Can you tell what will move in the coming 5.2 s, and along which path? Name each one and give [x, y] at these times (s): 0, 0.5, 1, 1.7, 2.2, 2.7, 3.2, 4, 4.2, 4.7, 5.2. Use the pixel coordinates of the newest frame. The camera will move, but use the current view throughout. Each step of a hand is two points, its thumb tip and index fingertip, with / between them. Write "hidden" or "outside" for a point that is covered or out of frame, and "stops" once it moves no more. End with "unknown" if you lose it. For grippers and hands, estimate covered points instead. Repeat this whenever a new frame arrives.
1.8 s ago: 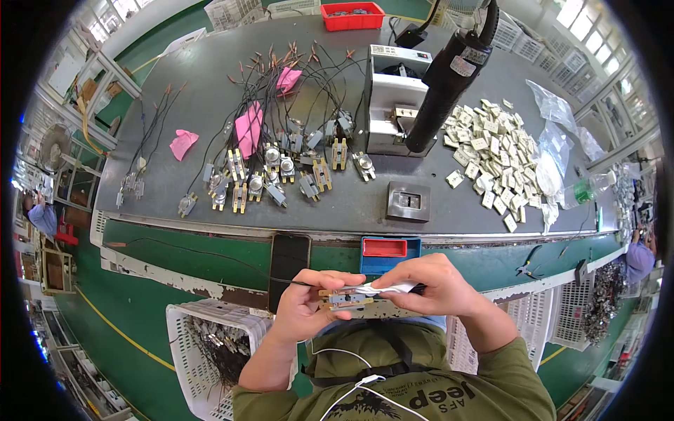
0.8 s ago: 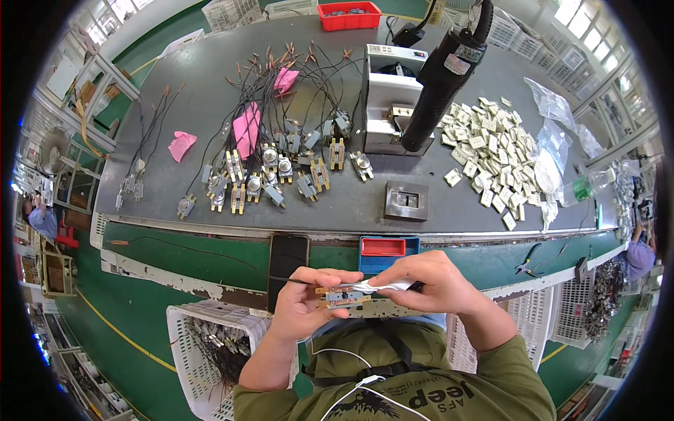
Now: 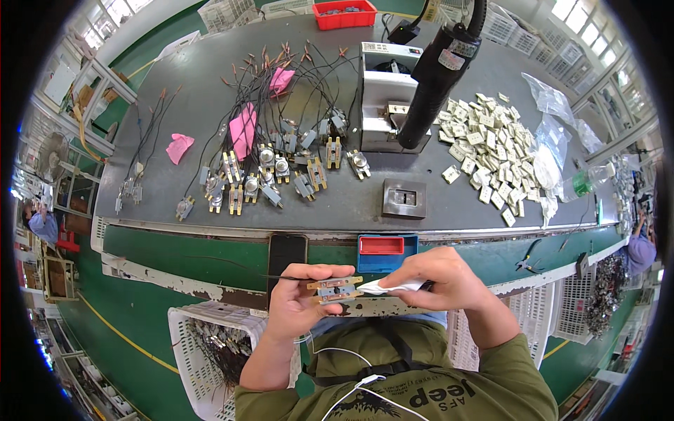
metal thermostat switch with black wire: [335, 289] [339, 293] [337, 290] [338, 289] [339, 288] [342, 288] [357, 291] hidden hidden hidden hidden
white cloth: [385, 286] [377, 296] [377, 292] [378, 292] [378, 291] [380, 291] [401, 294] [428, 239] [431, 241] [376, 264] [384, 261]
small blue-handled screwdriver: [423, 285] [411, 293] [411, 291] [413, 290] [413, 290] [413, 289] [425, 292] [450, 246] [452, 249] [404, 270] [400, 267]
left hand: [340, 313]/[321, 273] [346, 318]/[327, 280] [346, 314]/[325, 276] [346, 313]/[325, 276] [347, 312]/[326, 276] [349, 313]/[328, 277] [360, 313]/[344, 277] [230, 341]/[242, 339] [229, 339]/[243, 342] [295, 279]/[284, 260] [365, 261]/[366, 251]
right hand: [399, 293]/[385, 282] [383, 306]/[371, 298] [384, 300]/[372, 291] [386, 302]/[373, 293] [386, 300]/[374, 292] [387, 299]/[373, 290] [402, 299]/[387, 292] [431, 241]/[430, 238] [433, 245]/[433, 241] [374, 294]/[373, 230] [375, 294]/[377, 216]

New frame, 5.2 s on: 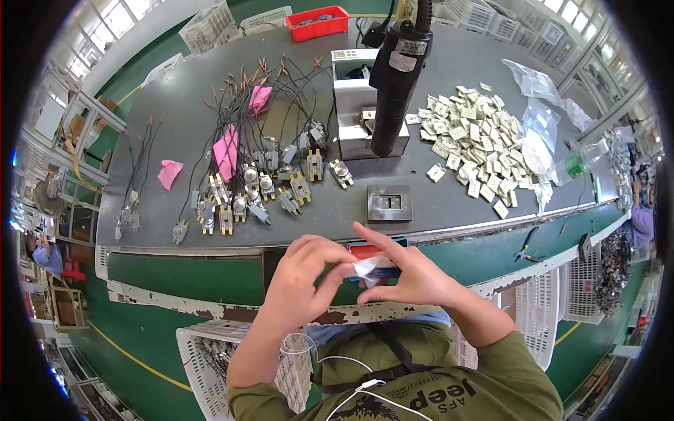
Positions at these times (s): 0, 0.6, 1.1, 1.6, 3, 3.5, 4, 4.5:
white cloth: [369, 268] [323, 254] [344, 260] [342, 246] [319, 240] [315, 249] [291, 241] [304, 255]
small blue-handled screwdriver: [386, 273] [384, 259] [382, 246] [406, 225] [415, 228] [392, 234] [360, 261] [327, 286]
left hand: [350, 270]/[349, 261] [318, 249]/[316, 241] [317, 248]/[322, 239] [316, 248]/[318, 242] [284, 234]/[287, 230] [299, 232]/[290, 223] [293, 225]/[284, 217] [296, 228]/[290, 220]
right hand: [364, 301]/[358, 225] [399, 265]/[389, 248] [350, 257]/[352, 250] [372, 235]/[373, 233] [376, 227]/[367, 220] [360, 236]/[354, 237] [352, 282]/[327, 255] [318, 297]/[295, 280]

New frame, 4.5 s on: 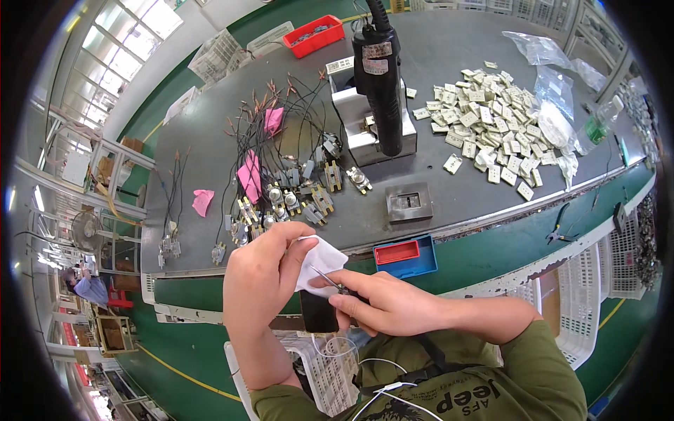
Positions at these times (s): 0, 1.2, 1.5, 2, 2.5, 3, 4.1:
white cloth: [320, 263] [341, 252] [345, 259] [355, 270] [363, 236] [364, 265] [383, 254]
small blue-handled screwdriver: [345, 290] [355, 273] [354, 275] [367, 274] [378, 270] [387, 265] [408, 257]
left hand: [309, 240]/[302, 234] [315, 280]/[304, 259] [332, 261]/[327, 253] [347, 259]/[342, 255] [380, 283]/[370, 258] [360, 269]/[356, 258] [253, 176]/[260, 175]
right hand: [336, 301]/[317, 286] [343, 280]/[336, 259] [344, 288]/[346, 267] [371, 292]/[347, 248] [375, 241]/[365, 230] [372, 271]/[368, 264] [392, 259]/[387, 252]

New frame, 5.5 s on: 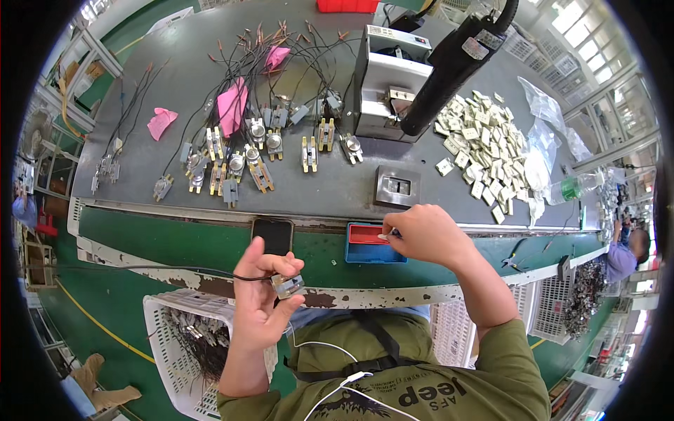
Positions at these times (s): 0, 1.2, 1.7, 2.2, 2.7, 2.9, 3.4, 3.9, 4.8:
white cloth: [388, 235] [357, 273] [338, 287] [382, 268] [386, 271] [386, 275] [358, 281] stops
small blue-handled screwdriver: [397, 234] [395, 269] [379, 277] [411, 264] [414, 266] [415, 271] [397, 272] stops
metal thermostat switch with black wire: [288, 285] [327, 282] [318, 295] [352, 282] [356, 284] [352, 285] [333, 288] stops
left hand: [304, 297]/[250, 235] [334, 307]/[309, 267] [335, 318]/[317, 275] [354, 306]/[345, 268] [358, 308]/[347, 271] [354, 311]/[340, 270] [339, 315]/[317, 272] [336, 317]/[314, 272] [332, 314]/[313, 274]
right hand: [395, 235]/[395, 233] [379, 281]/[369, 271] [371, 287]/[362, 279] [393, 267]/[390, 262] [395, 269]/[394, 268] [392, 278]/[387, 273] [381, 282]/[368, 278] stops

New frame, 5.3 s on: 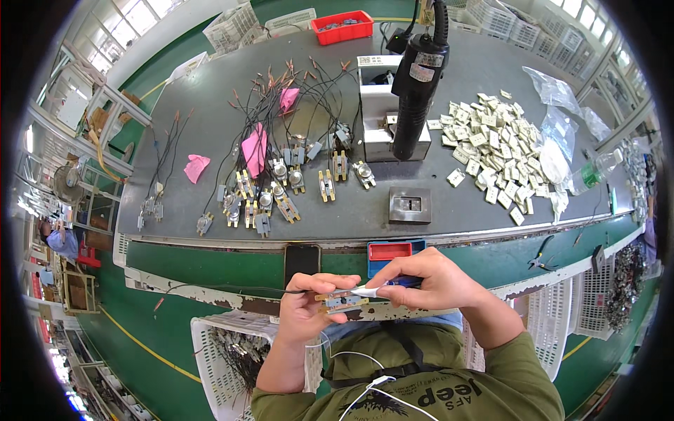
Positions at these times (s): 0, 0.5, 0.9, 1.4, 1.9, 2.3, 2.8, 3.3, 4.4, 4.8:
white cloth: [365, 292] [365, 299] [363, 305] [363, 302] [363, 299] [363, 300] [361, 301] [361, 299] [424, 261] [413, 265]
small blue-handled screwdriver: [400, 282] [401, 288] [397, 294] [397, 290] [398, 287] [398, 288] [398, 290] [397, 289] [443, 260] [439, 265]
metal thermostat switch with black wire: [341, 301] [338, 297] [340, 300] [338, 297] [338, 297] [338, 297] [337, 296] hidden [220, 346] hidden
right hand: [386, 293]/[374, 288] [385, 300]/[376, 294] [383, 305]/[372, 301] [383, 302]/[371, 297] [384, 300]/[372, 296] [384, 301]/[372, 297] [383, 303]/[372, 295] [382, 303]/[370, 294] [428, 260]/[425, 258] [422, 268]/[419, 262]

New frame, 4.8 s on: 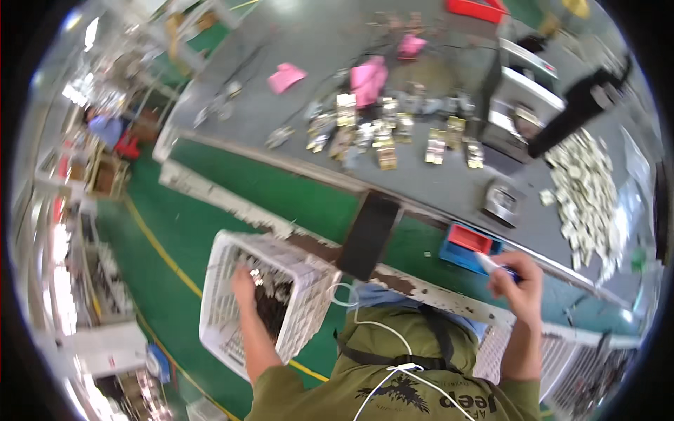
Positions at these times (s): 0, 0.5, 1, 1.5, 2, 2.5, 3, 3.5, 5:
white cloth: [487, 263] [460, 259] [457, 249] [455, 250] [449, 238] [452, 248] [464, 234] [466, 224] [432, 196]
small blue-handled screwdriver: [510, 274] [478, 271] [480, 270] [490, 241] [479, 242] [494, 239] [513, 236] [521, 230] [415, 245]
left hand: [247, 267]/[254, 268] [439, 271]/[455, 245] [451, 237]/[451, 231] [448, 231]/[453, 226] [443, 229]/[452, 216] [430, 222]/[441, 217] [431, 203]/[429, 211] [448, 191]/[440, 188] [438, 181]/[423, 174]
right hand: [494, 270]/[493, 262] [446, 291]/[472, 222] [457, 283]/[479, 223] [468, 242]/[468, 227] [446, 252]/[462, 229] [472, 239]/[474, 236] [492, 236]/[490, 232] [504, 222]/[499, 222] [413, 250]/[389, 236]

